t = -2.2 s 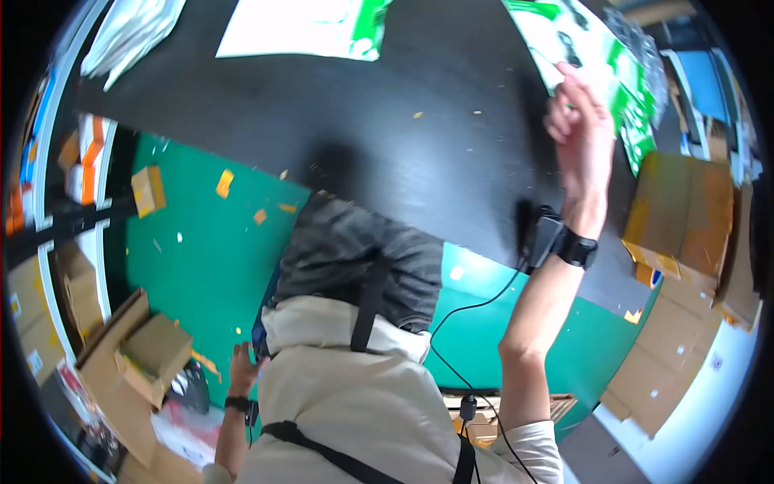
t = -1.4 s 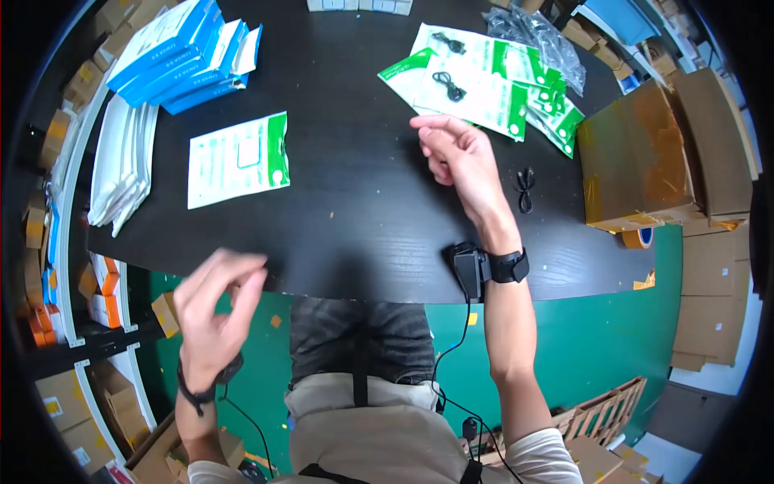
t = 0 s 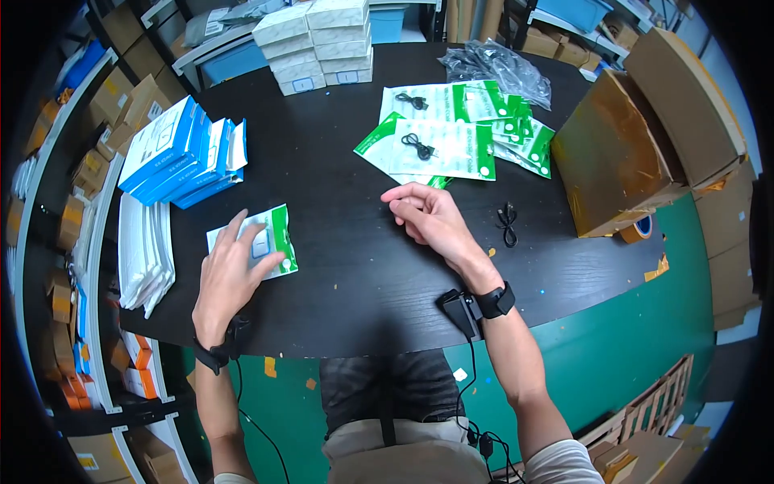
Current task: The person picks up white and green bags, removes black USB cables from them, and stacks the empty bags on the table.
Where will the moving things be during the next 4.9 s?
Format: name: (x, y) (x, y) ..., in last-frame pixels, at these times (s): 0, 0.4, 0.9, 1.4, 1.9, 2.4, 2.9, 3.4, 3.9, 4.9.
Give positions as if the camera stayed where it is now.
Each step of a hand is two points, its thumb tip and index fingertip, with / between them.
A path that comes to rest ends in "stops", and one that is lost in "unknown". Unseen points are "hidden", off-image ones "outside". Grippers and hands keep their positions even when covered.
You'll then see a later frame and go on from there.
white and green bag: (443, 149) (443, 149) (446, 148) (423, 144) (387, 156) (389, 160) (387, 161) (385, 164) (387, 157) (385, 174)
coiled black USB cable: (418, 146) (418, 146) (424, 147) (405, 156) (366, 166) (369, 168) (368, 165) (364, 166) (370, 164) (376, 176)
left hand: (280, 256)/(261, 229) (338, 159)/(343, 169) (352, 174)/(359, 187) (352, 168)/(365, 162) (337, 171)/(352, 171) (341, 174)/(353, 170) (338, 175)/(349, 168) (339, 175)/(349, 175) (334, 170)/(350, 178) (352, 183)/(356, 183)
right hand: (393, 206)/(384, 200) (398, 203)/(388, 196) (495, 151)/(507, 138) (468, 138)/(463, 124) (442, 153)/(446, 138) (443, 155)/(447, 150) (437, 164)/(440, 165) (433, 176)/(419, 168) (406, 185)/(402, 171) (395, 206)/(393, 152)

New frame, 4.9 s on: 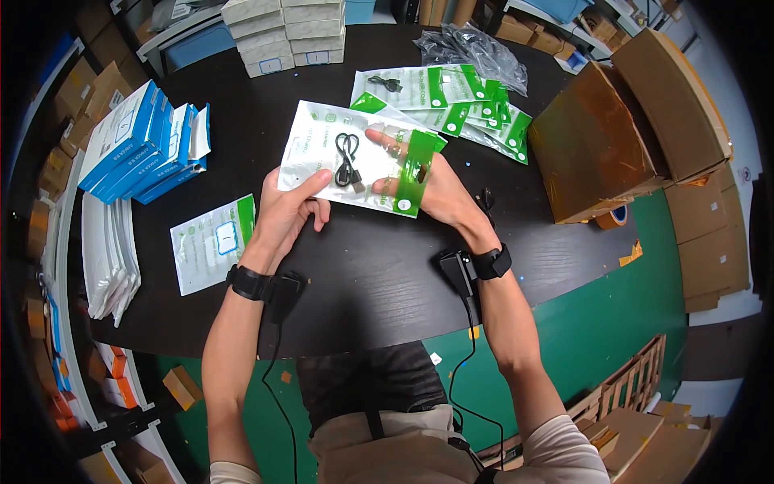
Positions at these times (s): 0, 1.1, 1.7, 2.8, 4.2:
white and green bag: (359, 159) (360, 159) (336, 140) (207, 227) (201, 245)
coiled black USB cable: (348, 161) (354, 154) (390, 147) hidden hidden
white and green bag with numbered label: (389, 114) (389, 114) (389, 114) (377, 143) (348, 155)
left hand: (326, 169)/(330, 169) (330, 172)/(336, 174) (311, 160)/(320, 158) (178, 258)/(180, 245) (306, 161)/(314, 160)
right hand: (374, 193)/(371, 136) (379, 179)/(377, 159) (418, 156)/(416, 143) (410, 168)/(432, 126) (411, 146)/(417, 144)

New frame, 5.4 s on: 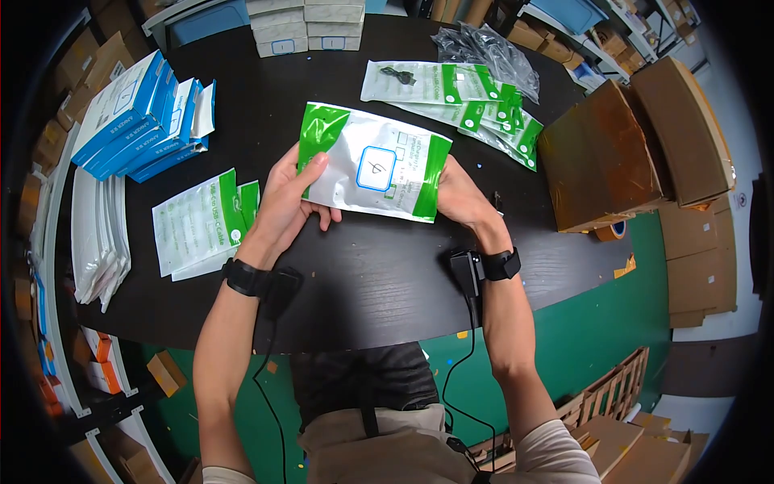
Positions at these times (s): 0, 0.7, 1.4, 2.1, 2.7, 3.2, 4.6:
white and green bag with numbered label: (373, 162) (353, 142) (350, 141) (193, 206) (199, 208) stops
coiled black USB cable: hidden (427, 148) (498, 158) hidden hidden hidden hidden
white and green bag: (411, 82) (411, 82) (411, 82) (411, 82) (411, 82) (367, 143) (364, 184)
coiled black USB cable: (398, 75) (398, 75) (398, 75) (398, 75) (398, 75) (355, 140) (338, 170)
left hand: (324, 155)/(335, 146) (306, 144)/(319, 149) (305, 144)/(317, 149) (153, 224)/(145, 208) (332, 166)/(341, 170) (321, 162)/(346, 161) (329, 169)/(332, 166)
right hand: (395, 187)/(387, 157) (433, 152)/(426, 146) (500, 159)/(506, 161) (458, 143)/(450, 116) (438, 107)/(434, 98) (439, 123)/(421, 119) (399, 194)/(388, 183)

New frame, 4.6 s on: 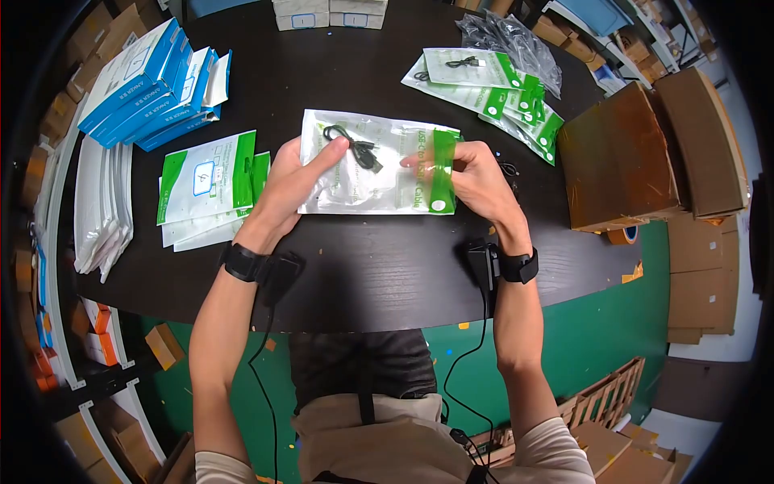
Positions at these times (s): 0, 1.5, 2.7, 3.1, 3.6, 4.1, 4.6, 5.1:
white and green bag: (379, 163) (385, 129) (388, 133) (383, 133) (381, 132) (379, 133) stops
coiled black USB cable: (353, 146) (399, 139) (401, 151) (397, 148) (395, 147) stops
left hand: (345, 143)/(348, 140) (326, 141)/(354, 123) (317, 126)/(354, 121) (314, 123)/(348, 117) (312, 122)/(344, 116) (311, 122)/(342, 116) (305, 120)/(336, 114) unknown
right hand: (417, 173)/(407, 162) (418, 157)/(416, 134) (423, 148)/(418, 125) (427, 146)/(416, 125) (429, 145)/(414, 128) (423, 150)/(411, 130) (419, 147)/(406, 129) (422, 144)/(411, 135)

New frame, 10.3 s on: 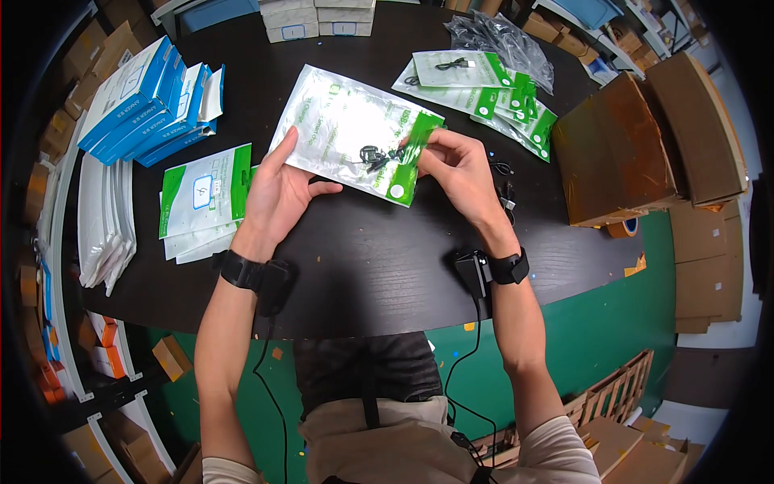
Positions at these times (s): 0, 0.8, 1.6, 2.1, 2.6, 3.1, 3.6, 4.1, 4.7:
white and green bag: (356, 133) (367, 127) (261, 148) (204, 188) stops
coiled black USB cable: (382, 156) (446, 118) (520, 185) hidden hidden hidden hidden hidden hidden
white and green bag with cable: (461, 69) (461, 69) (461, 69) (459, 69) (455, 68) (387, 147) (382, 151) (378, 145) (370, 146)
right hand: (413, 154)/(401, 146) (462, 118)/(456, 111) (521, 174)/(527, 161) (473, 96)/(479, 73) (490, 100)/(488, 90) (433, 174)/(421, 150) (437, 143)/(435, 117) (445, 138)/(452, 97) (437, 141)/(446, 98)

